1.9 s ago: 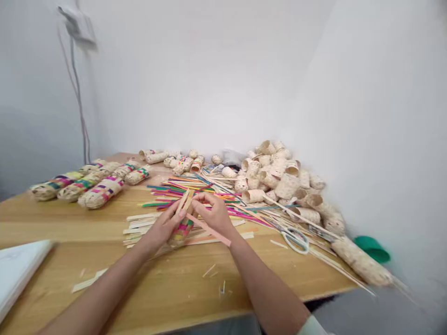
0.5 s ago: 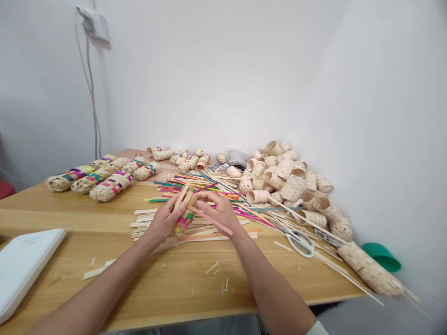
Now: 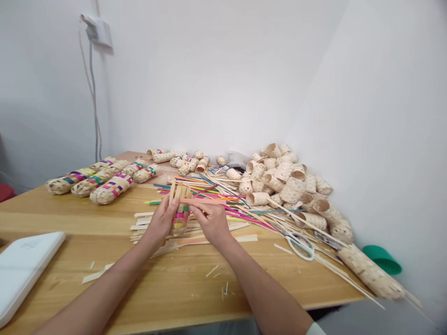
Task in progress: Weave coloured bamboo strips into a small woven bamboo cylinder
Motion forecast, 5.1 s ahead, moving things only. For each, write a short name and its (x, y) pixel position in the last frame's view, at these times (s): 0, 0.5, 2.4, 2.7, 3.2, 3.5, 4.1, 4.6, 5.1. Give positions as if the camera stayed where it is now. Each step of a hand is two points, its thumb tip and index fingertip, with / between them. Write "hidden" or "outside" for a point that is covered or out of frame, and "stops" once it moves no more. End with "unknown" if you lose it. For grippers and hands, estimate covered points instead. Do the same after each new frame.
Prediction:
partly woven bamboo cylinder with coloured bands: (181, 209) (183, 213) (183, 217) (181, 218) (171, 208) (182, 208) (188, 211) stops
salmon-pink bamboo strip: (203, 201) (197, 199) (196, 205) (194, 208) (189, 204) (186, 197) (196, 212) (201, 217) (203, 218)
left hand: (180, 196)/(184, 193) (187, 200)/(186, 197) (185, 203)/(184, 198) (182, 207)/(183, 197) (163, 196)/(176, 192) (177, 197)/(181, 187) (187, 200)/(189, 191) (189, 202)/(189, 190) (191, 202)/(187, 190)
right hand: (192, 207)/(183, 204) (193, 206)/(184, 206) (195, 204)/(191, 206) (192, 208)/(191, 210) (190, 210)/(187, 203) (181, 214)/(185, 197) (201, 201)/(197, 201) (199, 203)/(194, 204) (198, 203)/(195, 209)

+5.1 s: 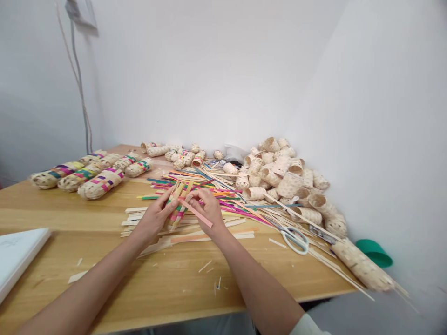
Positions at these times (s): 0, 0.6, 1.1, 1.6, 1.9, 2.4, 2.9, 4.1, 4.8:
right hand: (190, 198)/(186, 204) (186, 198)/(185, 200) (187, 197)/(190, 202) (190, 197)/(194, 202) (190, 197)/(195, 201) (189, 202)/(195, 207) (192, 204)/(191, 210) (194, 207)/(187, 210) (191, 202)/(184, 202)

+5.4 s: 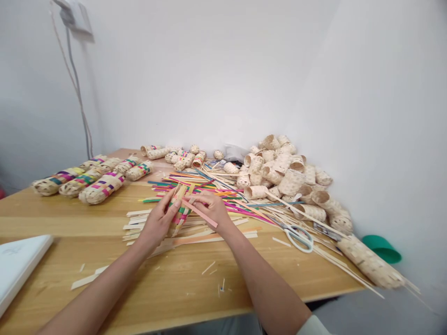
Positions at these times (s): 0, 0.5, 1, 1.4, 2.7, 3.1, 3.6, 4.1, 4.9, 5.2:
salmon-pink bamboo strip: (200, 213) (201, 211) (201, 212) (200, 212) (198, 211) (201, 211) (200, 212) (191, 207) (188, 207) (184, 206)
right hand: (191, 201)/(182, 200) (193, 200)/(182, 197) (193, 199)/(184, 196) (194, 200)/(184, 199) (186, 208)/(182, 207) (187, 204)/(186, 208) (186, 205)/(185, 210) (182, 211)/(180, 205) (185, 204)/(184, 208) (179, 210)/(175, 214)

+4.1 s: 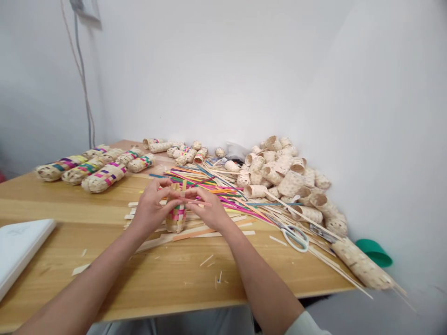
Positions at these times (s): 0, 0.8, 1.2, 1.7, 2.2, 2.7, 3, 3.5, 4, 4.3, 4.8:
salmon-pink bamboo strip: (192, 201) (189, 200) (186, 199) (184, 193) (183, 194) (185, 197) (188, 198) (187, 196) (187, 196) (188, 198) (187, 200)
left hand: (181, 198)/(180, 198) (180, 198)/(181, 201) (175, 194)/(174, 199) (177, 193)/(179, 200) (173, 187)/(170, 184) (187, 205)/(183, 193) (183, 202)/(178, 192) (182, 196)/(178, 191) (182, 195)/(177, 190) (187, 198)/(181, 192) (190, 203)/(184, 192)
right hand: (184, 204)/(182, 198) (187, 198)/(185, 201) (181, 203)/(176, 207) (190, 198)/(182, 192) (192, 194)/(187, 196) (191, 194)/(188, 194) (186, 197)/(186, 198) (192, 192)/(189, 189) (194, 192)/(189, 190) (188, 197)/(187, 198) (191, 198)/(188, 201)

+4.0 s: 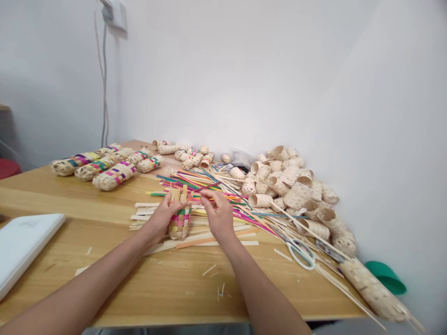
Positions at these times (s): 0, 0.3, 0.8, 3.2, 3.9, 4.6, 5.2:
salmon-pink bamboo strip: (195, 201) (195, 203) (194, 205) (195, 209) (191, 208) (179, 214) (183, 211)
left hand: (190, 200)/(184, 194) (195, 203)/(188, 197) (197, 209)/(191, 197) (190, 200)/(192, 189) (190, 203)/(190, 202) (173, 220)/(176, 223) (183, 216)/(182, 208)
right hand: (203, 198)/(197, 195) (195, 202)/(194, 203) (198, 204)/(195, 206) (198, 211)/(191, 214) (195, 213)/(188, 215) (188, 217)/(181, 220) (189, 217)/(183, 220)

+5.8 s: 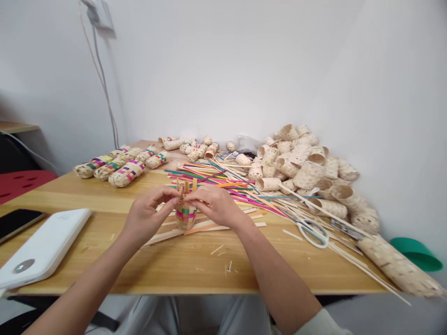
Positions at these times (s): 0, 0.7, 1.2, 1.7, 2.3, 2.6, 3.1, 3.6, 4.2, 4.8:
salmon-pink bamboo strip: (182, 196) (182, 197) (185, 196) (181, 195) (181, 195) (181, 194) (181, 193) (185, 195) (191, 197) (190, 199)
left hand: (180, 199)/(181, 198) (177, 205)/(168, 200) (187, 198)/(187, 194) (180, 197)/(175, 202) (181, 192)/(174, 200) (179, 194)/(172, 201) (181, 197)/(172, 205) (188, 196)/(181, 198) (189, 198)/(194, 190) (189, 198)/(193, 187)

